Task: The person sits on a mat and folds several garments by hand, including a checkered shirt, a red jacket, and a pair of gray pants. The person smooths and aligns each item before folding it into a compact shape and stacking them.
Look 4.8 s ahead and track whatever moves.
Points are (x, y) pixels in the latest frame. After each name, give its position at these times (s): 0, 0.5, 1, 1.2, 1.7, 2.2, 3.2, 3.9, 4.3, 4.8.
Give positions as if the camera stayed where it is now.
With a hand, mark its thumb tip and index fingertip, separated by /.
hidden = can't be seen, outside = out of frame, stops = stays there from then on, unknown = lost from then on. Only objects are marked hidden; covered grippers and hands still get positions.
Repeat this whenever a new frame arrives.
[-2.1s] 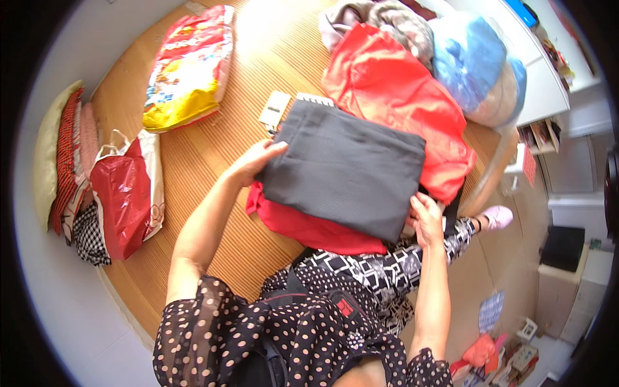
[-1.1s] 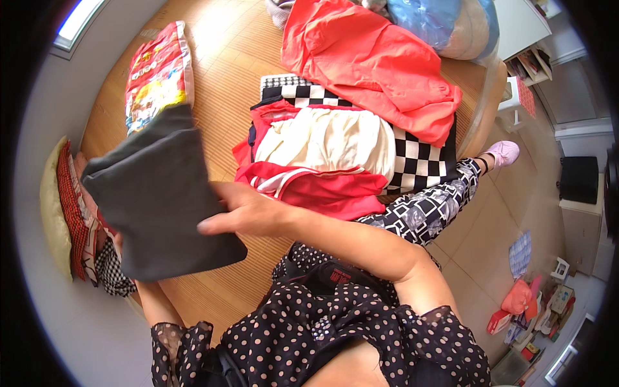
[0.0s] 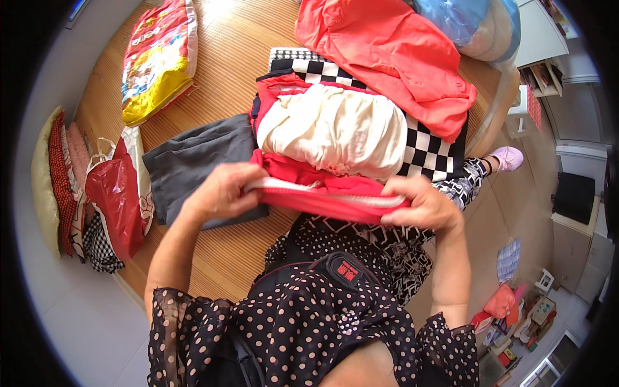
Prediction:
bundle of red, cream and navy clothes: (329, 150) (331, 123) (334, 108) (352, 102) (364, 93) (370, 100) (319, 120) (319, 120) (296, 114) (332, 75)
left hand: (255, 195)/(263, 182) (260, 117)/(256, 92) (300, 102)/(317, 88) (352, 68)/(367, 47) (310, 146)/(318, 138) (303, 82)/(291, 65) (289, 121)/(314, 120) (291, 121)/(314, 119) (240, 92)/(259, 83) (326, 132)/(328, 110)
right hand: (387, 223)/(383, 205) (405, 147)/(412, 134) (335, 168)/(350, 117) (353, 115)/(367, 90) (397, 98)/(390, 95) (404, 113)/(397, 99) (369, 181)/(368, 173) (379, 171)/(378, 164) (383, 171)/(382, 163) (419, 151)/(395, 146)

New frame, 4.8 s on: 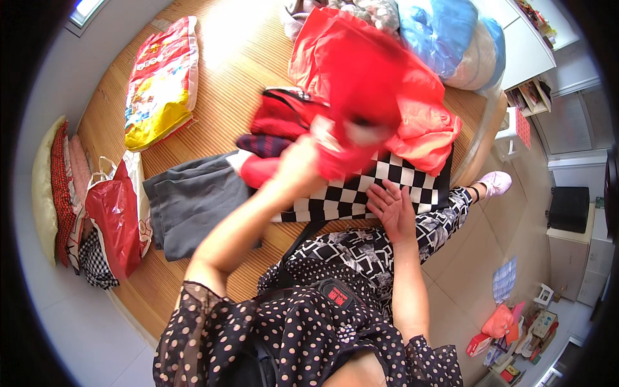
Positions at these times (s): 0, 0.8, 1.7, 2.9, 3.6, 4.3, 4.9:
bundle of red, cream and navy clothes: (324, 116) (343, 162) (342, 172) (341, 164) (360, 164) (353, 160) (360, 165)
left hand: (318, 170)/(319, 149) (266, 185)/(256, 162) (262, 183)/(264, 172) (273, 192)/(267, 186) (317, 215)/(314, 200) (299, 194)/(292, 174) (254, 197)/(255, 189)
right hand: (404, 186)/(383, 181) (423, 184)/(416, 175) (402, 240)/(398, 228) (337, 187)/(336, 172) (316, 171)/(313, 169) (325, 167)/(320, 165) (319, 170)/(319, 163)

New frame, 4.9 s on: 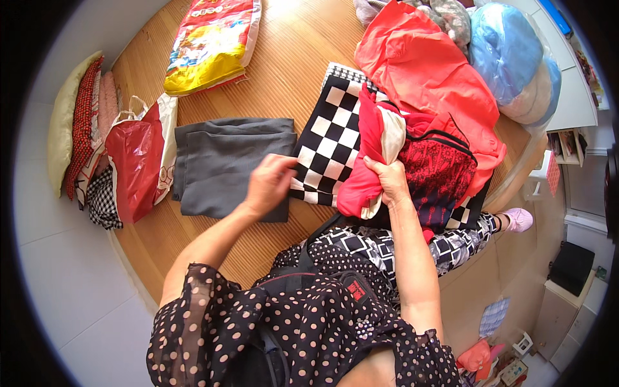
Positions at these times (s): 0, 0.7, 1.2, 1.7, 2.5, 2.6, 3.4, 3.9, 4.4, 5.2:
folded gray pants: (232, 167) (217, 141) (356, 103) (355, 140) (431, 142) (431, 142) hidden hidden hidden hidden
bundle of red, cream and navy clothes: (406, 164) (417, 168) (476, 200) (515, 214) (354, 134) (352, 136) (424, 216) (421, 258) (426, 245) (426, 251)
red and yellow printed plastic bag: (213, 44) (213, 44) (213, 44) (213, 44) (213, 44) (213, 44) (213, 44) (213, 44) (216, 33) (249, 49)
left hand: (292, 171)/(295, 162) (193, 139)/(199, 124) (206, 57)/(244, 34) (274, 134)/(298, 130) (280, 109)/(294, 115) (282, 110)/(293, 115) (390, 196)/(399, 172) (348, 162)/(350, 164) (237, 78)/(231, 61) (233, 97)/(228, 75)
right hand: (365, 159)/(366, 152) (397, 159)/(392, 147) (494, 193)/(477, 172) (539, 201)/(527, 181) (440, 185)/(436, 178) (436, 182)/(433, 175) (508, 249)/(512, 229) (449, 292)/(456, 280) (447, 291)/(455, 282) (450, 288)/(452, 285)

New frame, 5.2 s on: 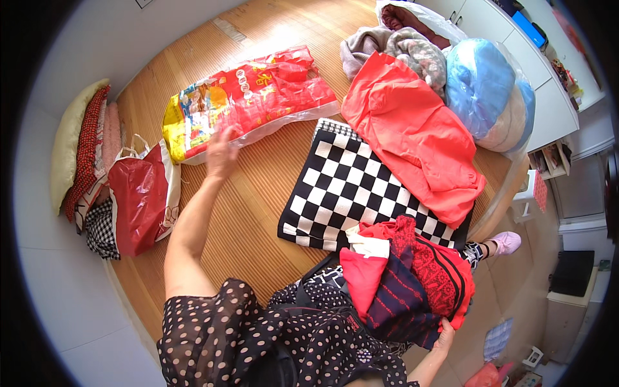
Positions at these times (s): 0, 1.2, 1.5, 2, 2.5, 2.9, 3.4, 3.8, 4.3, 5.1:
bundle of red, cream and navy clothes: (408, 281) (410, 283) (418, 285) (423, 285) (432, 270) stops
coral red jacket: (414, 134) (414, 134) (414, 134) (414, 134) (414, 134) (418, 138) (419, 131) (389, 182) (384, 189) (380, 176)
red and yellow printed plastic bag: (247, 102) (231, 119) stops
left hand: (231, 147)/(227, 126) (255, 162)/(262, 151) (302, 177)/(309, 166) (365, 156)/(367, 150) (375, 155)/(380, 143) (370, 151)/(371, 148) (368, 118)/(363, 118) (316, 176)/(313, 160) (320, 195)/(321, 202) (287, 161)/(277, 142)
right hand: (443, 316)/(445, 314) (438, 320)/(447, 310) (439, 318)/(451, 307) (436, 320)/(451, 307) (474, 292)/(481, 286) (436, 201)/(448, 180) (450, 193)/(446, 175) (435, 247)/(430, 231) (417, 233)/(416, 229) (457, 215)/(467, 209)

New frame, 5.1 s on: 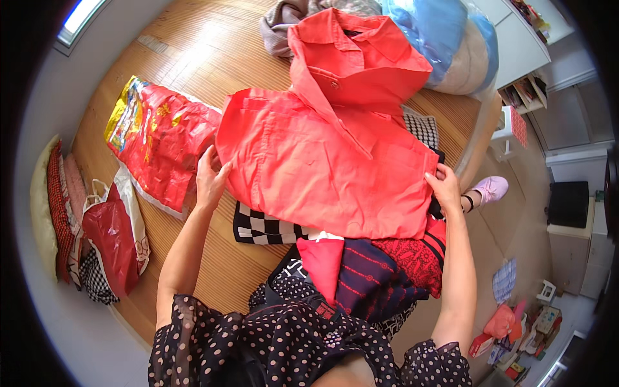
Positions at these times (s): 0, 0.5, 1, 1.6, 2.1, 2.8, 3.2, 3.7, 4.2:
folded gray pants: hidden hidden hidden hidden hidden hidden (211, 218) (207, 206) (207, 206)
bundle of red, cream and navy clothes: (369, 274) (369, 274) (369, 274) (373, 265) (392, 261) (313, 265) (167, 231) (171, 240) (171, 240)
coral red jacket: (329, 150) (332, 145) (338, 149) (338, 149) (338, 149) (338, 149) (338, 149) (333, 143) (299, 171)
white paper tag: hidden hidden hidden hidden hidden hidden (287, 169) (204, 175) (204, 175)
left hand: (227, 162)/(213, 145) (245, 133)/(238, 111) (297, 231)/(306, 208) (312, 227)/(320, 231) (348, 254)/(352, 240) (190, 256)/(183, 240) (123, 235)/(111, 225) (274, 201)/(272, 181) (240, 229)/(270, 238)
right hand: (426, 173)/(436, 163) (417, 160)/(435, 143) (436, 187)/(444, 175) (435, 269)/(424, 260) (439, 280)/(436, 270) (430, 266)/(431, 240) (285, 220)/(291, 195) (409, 199)/(414, 192) (314, 328)/(300, 313)

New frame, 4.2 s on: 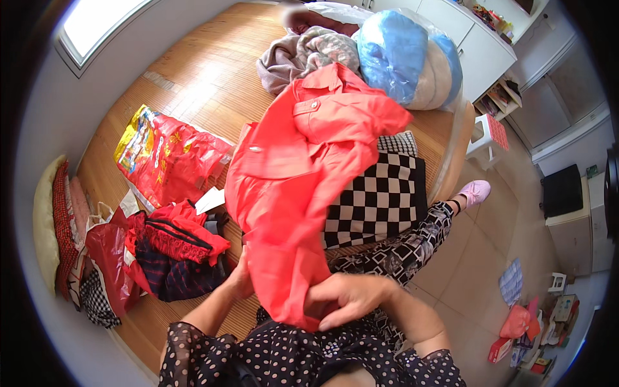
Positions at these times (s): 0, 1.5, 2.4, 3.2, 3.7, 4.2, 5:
coral red jacket: (300, 179) (352, 183) (317, 184) (320, 184) (327, 186) (331, 194) (292, 203)
left hand: (248, 241)/(276, 251) (289, 224)/(291, 190) (183, 167)/(184, 162) (179, 151)/(176, 147) (191, 177)/(189, 168) (124, 191)/(132, 179) (170, 245)/(177, 235)
right hand: (324, 312)/(310, 297) (453, 260)/(454, 252) (436, 186)/(432, 188) (412, 190)/(420, 190) (421, 219)/(426, 211) (485, 323)/(489, 318) (434, 218)/(432, 211)

